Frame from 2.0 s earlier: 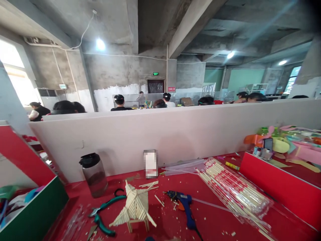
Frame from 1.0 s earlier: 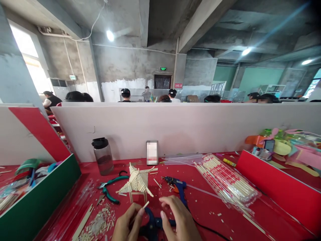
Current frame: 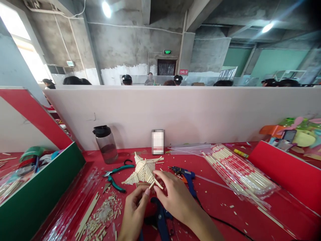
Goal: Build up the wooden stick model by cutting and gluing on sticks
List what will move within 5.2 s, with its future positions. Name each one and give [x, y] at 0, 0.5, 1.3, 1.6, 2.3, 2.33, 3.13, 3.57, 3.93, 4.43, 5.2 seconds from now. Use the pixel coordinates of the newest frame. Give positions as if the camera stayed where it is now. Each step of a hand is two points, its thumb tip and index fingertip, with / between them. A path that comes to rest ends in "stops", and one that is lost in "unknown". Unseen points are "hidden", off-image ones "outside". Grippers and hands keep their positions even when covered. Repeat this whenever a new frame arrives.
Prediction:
short wooden stick: [151, 186] [150, 186] [151, 184] [152, 183] [152, 182] [152, 182] [152, 182] stops
light blue pen: hidden hidden hidden hidden hidden hidden hidden hidden hidden outside [180, 175]
left hand: [150, 189]/[155, 190] [150, 189]/[154, 191] [152, 188]/[155, 188] [153, 187]/[155, 188] [153, 187]/[157, 185] [153, 187]/[157, 185] [154, 186]/[155, 191] [154, 185]/[155, 190] [154, 184]/[156, 188] [155, 184]/[156, 190] [157, 184]/[156, 193]
right hand: [158, 186]/[151, 173] [159, 185]/[152, 173] [159, 185]/[151, 176] [160, 184]/[152, 177] [160, 185]/[153, 178] [160, 185]/[153, 178] [177, 187]/[166, 181] [156, 229]/[155, 228] unknown

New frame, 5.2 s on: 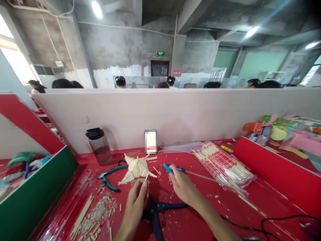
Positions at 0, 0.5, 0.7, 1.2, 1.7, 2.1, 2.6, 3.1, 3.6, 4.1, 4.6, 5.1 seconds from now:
light blue pen: [171, 172] [162, 172] [162, 171] [162, 171] [168, 165] [162, 176] [162, 180] [161, 180] [161, 179] [162, 178] [166, 174] [170, 183]
right hand: [170, 172]/[166, 172] [160, 169]/[157, 174] [161, 169]/[158, 171] [161, 167]/[158, 167] [167, 161]/[166, 165] [157, 178]/[156, 175] [156, 182]/[155, 181] [156, 181]/[154, 181] [156, 181]/[155, 181] [157, 181]/[156, 181] [162, 176]/[161, 176] [172, 183]/[163, 176]

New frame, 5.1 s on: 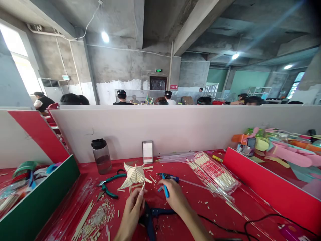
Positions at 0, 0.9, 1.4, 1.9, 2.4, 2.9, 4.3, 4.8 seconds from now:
short wooden stick: [143, 187] [144, 204] [138, 199] [140, 200] [139, 202] [139, 205] [136, 202] [132, 201]
light blue pen: [165, 189] [161, 213] [168, 205] [165, 210] [161, 211] [158, 221] [151, 202] [151, 202]
dark blue cutter with long handles: [149, 217] [149, 217] [149, 217] [149, 217] [149, 217] [149, 217] [149, 221] [161, 207]
left hand: [144, 191]/[147, 195] [146, 209]/[149, 215] [142, 204]/[143, 213] [144, 206]/[145, 215] [142, 207]/[144, 216] [143, 210]/[142, 222] [138, 206]/[140, 197] [134, 203]/[137, 190]
right hand: [167, 190]/[159, 183] [149, 216]/[150, 215] [165, 198]/[155, 199] [158, 203]/[155, 210] [157, 213]/[152, 209] [155, 220]/[149, 214] outside/[146, 210] [164, 221]/[161, 202]

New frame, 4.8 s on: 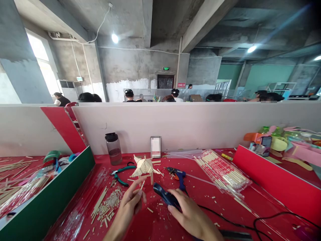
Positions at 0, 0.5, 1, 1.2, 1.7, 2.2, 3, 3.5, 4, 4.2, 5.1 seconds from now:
short wooden stick: [142, 187] [147, 188] [149, 192] [149, 193] [149, 194] [148, 195] [147, 194] hidden hidden hidden hidden
dark blue cutter with long handles: [168, 197] [162, 191] [159, 193] [159, 194] [159, 194] [159, 194] [156, 194] [156, 197] [155, 198] [155, 196] [149, 198]
left hand: [144, 188]/[146, 178] [148, 191]/[150, 181] [151, 193]/[151, 183] [151, 195]/[152, 185] [151, 195]/[152, 187] stops
right hand: [170, 207]/[168, 191] [164, 196]/[163, 196] [160, 199]/[165, 202] [160, 200]/[167, 204] [160, 200]/[168, 203] [160, 199]/[166, 204] [155, 197]/[164, 197] [155, 201]/[164, 199] [155, 201]/[162, 199] [153, 200]/[160, 197] [146, 203]/[154, 195]

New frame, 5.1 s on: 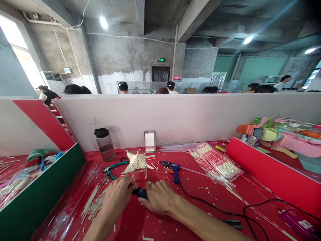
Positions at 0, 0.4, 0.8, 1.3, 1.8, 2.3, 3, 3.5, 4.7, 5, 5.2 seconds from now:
short wooden stick: hidden hidden hidden [139, 183] [145, 173] [146, 169] stops
dark blue cutter with long handles: [142, 193] [141, 193] [143, 194] [151, 208] stops
left hand: [133, 185]/[133, 189] [131, 185]/[132, 189] [133, 183]/[133, 189] [144, 183]/[143, 183] [145, 174]/[146, 176] [147, 170]/[149, 172] [147, 167]/[150, 171] [146, 169]/[148, 171] stops
right hand: [139, 199]/[148, 190] [138, 200]/[147, 190] [143, 200]/[149, 190] [148, 218]/[152, 197] [152, 183]/[151, 183] [149, 169]/[145, 164] [148, 167]/[146, 166] stops

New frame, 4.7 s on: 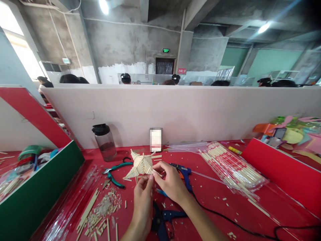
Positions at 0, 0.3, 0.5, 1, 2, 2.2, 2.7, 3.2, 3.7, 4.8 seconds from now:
right hand: [155, 173]/[153, 172] [156, 173]/[153, 172] [156, 173]/[153, 172] [155, 173]/[153, 172] [155, 173]/[153, 173] [155, 173]/[153, 172] [155, 173]/[153, 172] [155, 173]/[153, 172] [155, 173]/[153, 172] [165, 172]/[162, 172]

